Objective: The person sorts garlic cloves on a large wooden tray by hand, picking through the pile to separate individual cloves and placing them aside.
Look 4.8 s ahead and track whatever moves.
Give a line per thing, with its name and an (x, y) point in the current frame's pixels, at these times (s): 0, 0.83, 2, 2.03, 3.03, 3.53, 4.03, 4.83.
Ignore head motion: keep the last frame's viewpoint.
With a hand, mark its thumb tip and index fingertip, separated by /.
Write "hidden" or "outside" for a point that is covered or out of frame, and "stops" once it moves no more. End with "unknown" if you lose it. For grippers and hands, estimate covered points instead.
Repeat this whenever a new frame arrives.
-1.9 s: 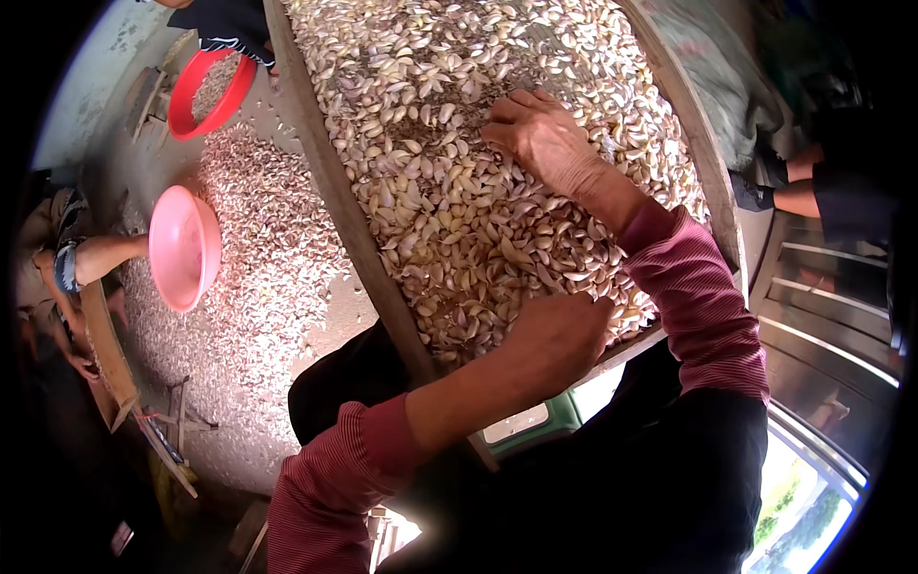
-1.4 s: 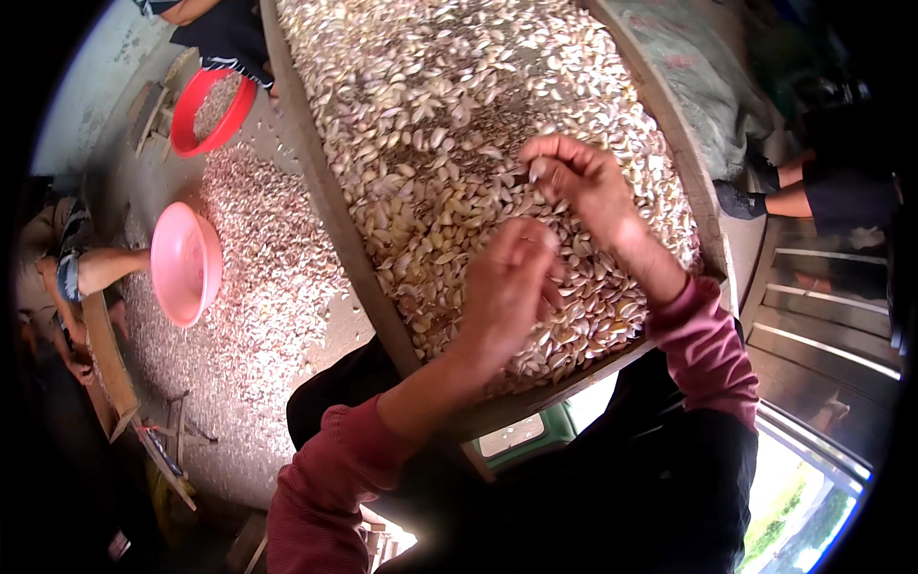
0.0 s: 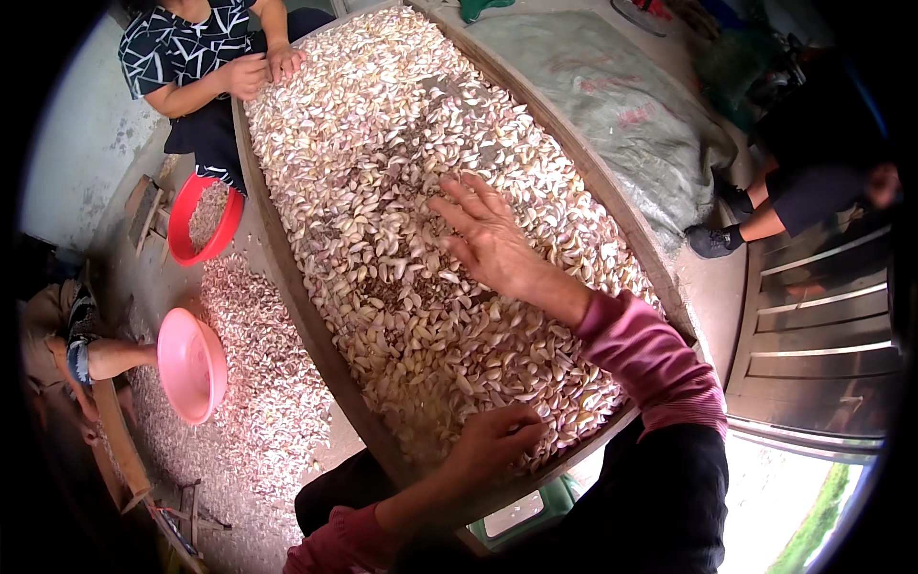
left hand: (539, 429)/(538, 435) (560, 443)/(558, 445) (569, 458)/(563, 456) (570, 458)/(565, 455) (576, 459)/(560, 459) (567, 473)/(556, 465) (556, 468)/(558, 464) (546, 467)/(556, 466)
right hand: (447, 241)/(435, 200) (466, 311)/(448, 282) (513, 233)/(506, 222) (509, 227)/(504, 215) (475, 246)/(486, 198) (444, 377)/(419, 348) (478, 346)/(472, 295) (518, 228)/(511, 209)

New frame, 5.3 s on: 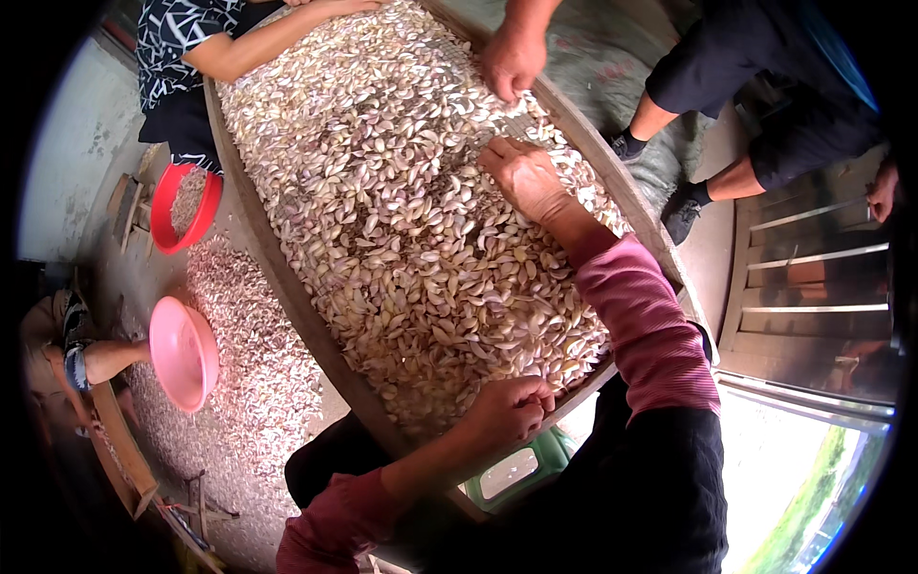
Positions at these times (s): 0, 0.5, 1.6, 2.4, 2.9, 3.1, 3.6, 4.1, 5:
garlic clove: hidden hidden hidden hidden (483, 250) (540, 233) hidden hidden hidden
left hand: (536, 415)/(546, 414) (542, 418)/(548, 418) (499, 336)/(504, 340) (452, 303)/(466, 295) (391, 281)/(400, 264) (373, 272)/(379, 258) (538, 400)/(541, 399) (555, 422)/(555, 420) (535, 394)/(537, 393)
right hand: (501, 172)/(488, 159) (468, 220)/(456, 203) (428, 114)/(425, 110) (446, 170)/(442, 167) (483, 255)/(470, 233) (532, 236)/(523, 223) (454, 308)/(441, 270) (472, 297)/(475, 286) (493, 221)/(493, 208)

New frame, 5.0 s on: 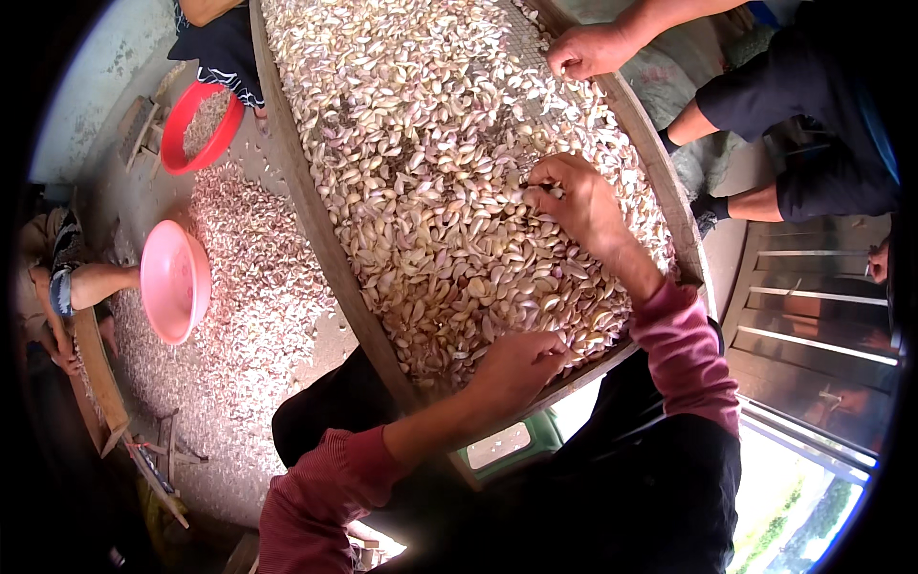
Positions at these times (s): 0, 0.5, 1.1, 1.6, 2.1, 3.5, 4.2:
garlic clove: hidden hidden hidden hidden hidden (590, 129) (505, 237)
left hand: (562, 358)/(560, 359) (562, 366)/(559, 367) (561, 374)/(559, 378) (556, 379)/(557, 382) (555, 375)/(557, 378) (561, 372)/(562, 378) (488, 253)/(515, 264)
right hand: (543, 180)/(544, 168) (505, 213)/(510, 166) (539, 124)/(548, 88) (472, 234)/(462, 191) (574, 153)/(602, 125) (593, 128)/(587, 120) (522, 230)/(509, 212)

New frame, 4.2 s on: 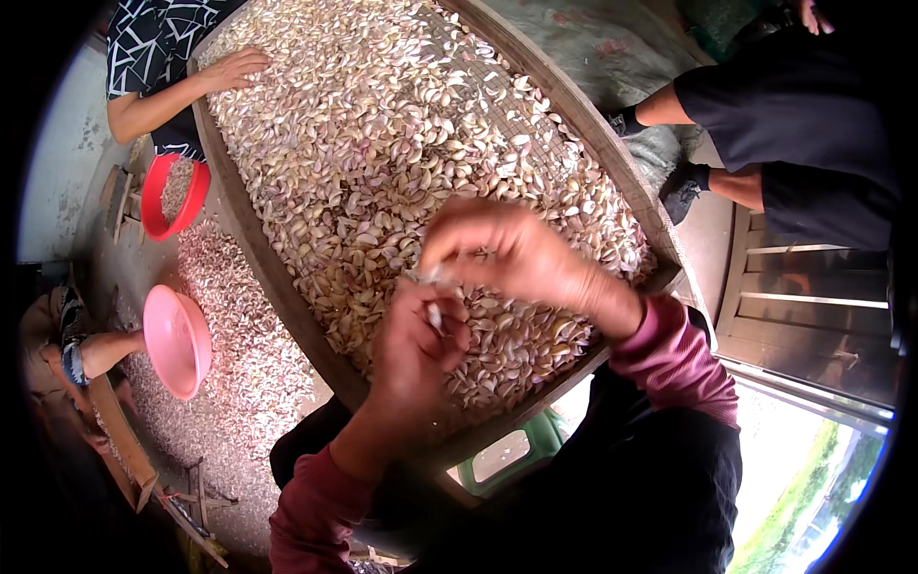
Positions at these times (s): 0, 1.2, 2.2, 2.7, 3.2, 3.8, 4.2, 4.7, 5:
left hand: (420, 290)/(451, 295) (447, 276)/(453, 296) (438, 282)/(458, 285) (447, 301)/(465, 308) (460, 313)/(477, 321) (537, 406)/(540, 413) (541, 430)/(542, 430) (538, 417)/(538, 422) (539, 416)/(538, 421)
right hand: (443, 264)/(423, 250) (449, 266)/(443, 256) (407, 130)/(423, 92) (529, 232)/(536, 191) (406, 194)/(435, 144) (433, 319)/(418, 279) (497, 331)/(487, 291) (622, 206)/(615, 185) (602, 204)/(591, 190)

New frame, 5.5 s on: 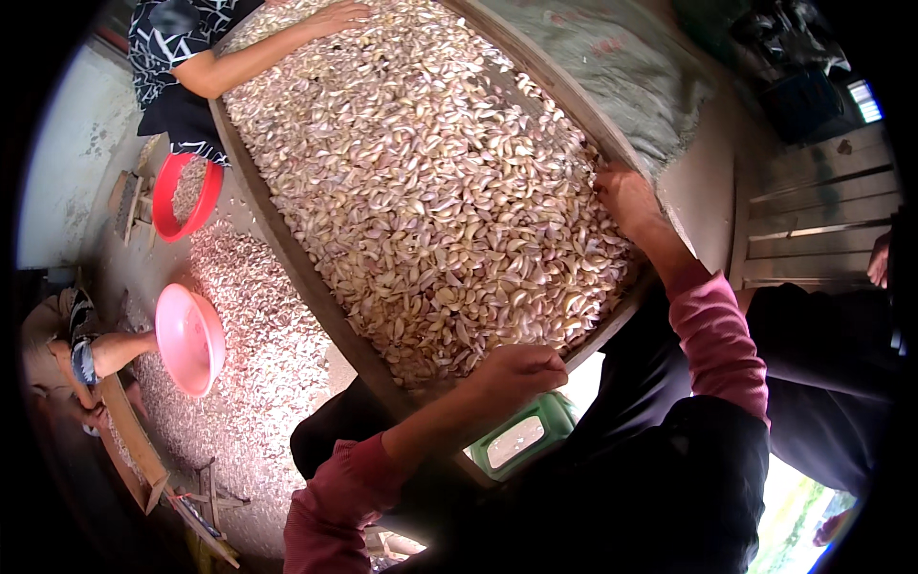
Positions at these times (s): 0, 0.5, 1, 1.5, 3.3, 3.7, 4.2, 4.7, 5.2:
garlic clove: hidden hidden (575, 182) (492, 263) hidden hidden hidden hidden hidden
left hand: (556, 382)/(556, 384) (558, 370)/(559, 370) (540, 319)/(546, 325) (487, 263)/(492, 279) (528, 311)/(536, 324) (528, 312)/(533, 325) (538, 318)/(542, 335) (527, 316)/(538, 337) (516, 305)/(518, 332)
right hand: (605, 188)/(598, 185) (614, 188)/(613, 186) (584, 189)/(579, 185) (503, 264)/(494, 243) (360, 228)/(339, 192) (422, 100)/(419, 72) (441, 240)/(431, 188) (397, 305)/(370, 274) (340, 250)/(322, 223)

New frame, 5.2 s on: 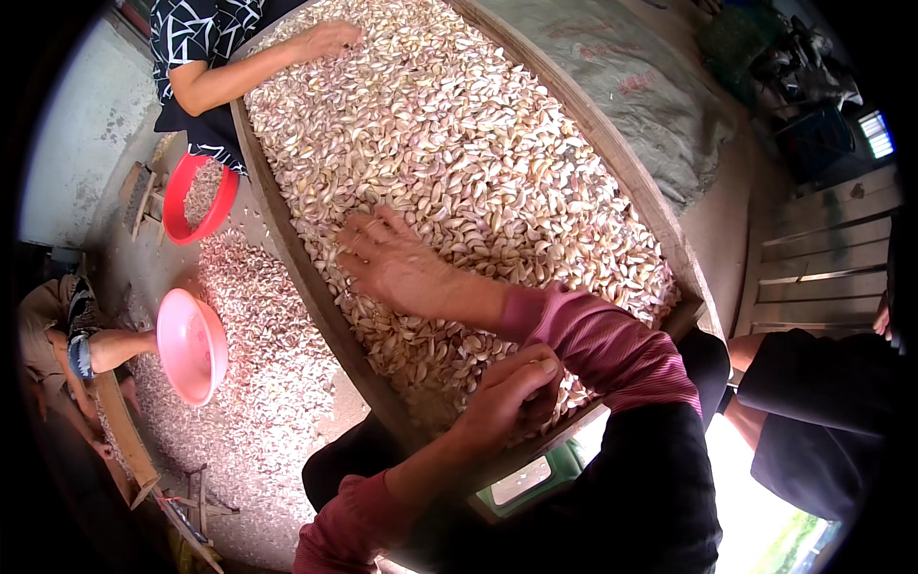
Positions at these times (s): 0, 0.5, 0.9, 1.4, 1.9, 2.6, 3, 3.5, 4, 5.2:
left hand: (550, 363)/(550, 389) (562, 368)/(556, 400) (566, 374)/(561, 400) (567, 375)/(564, 398) (569, 380)/(565, 400) (572, 383)/(573, 404) (599, 411)/(585, 437) (603, 387)/(594, 417) (584, 391)/(591, 408) (613, 472)/(584, 478)
right hand: (364, 285)/(346, 255) (393, 205)/(379, 166) (497, 142)/(498, 138) (494, 105)/(495, 98) (496, 104)/(501, 93) (521, 288)/(503, 261) (495, 333)/(470, 317) (453, 142)/(449, 135) (356, 218)/(327, 204) (441, 368)/(409, 352)

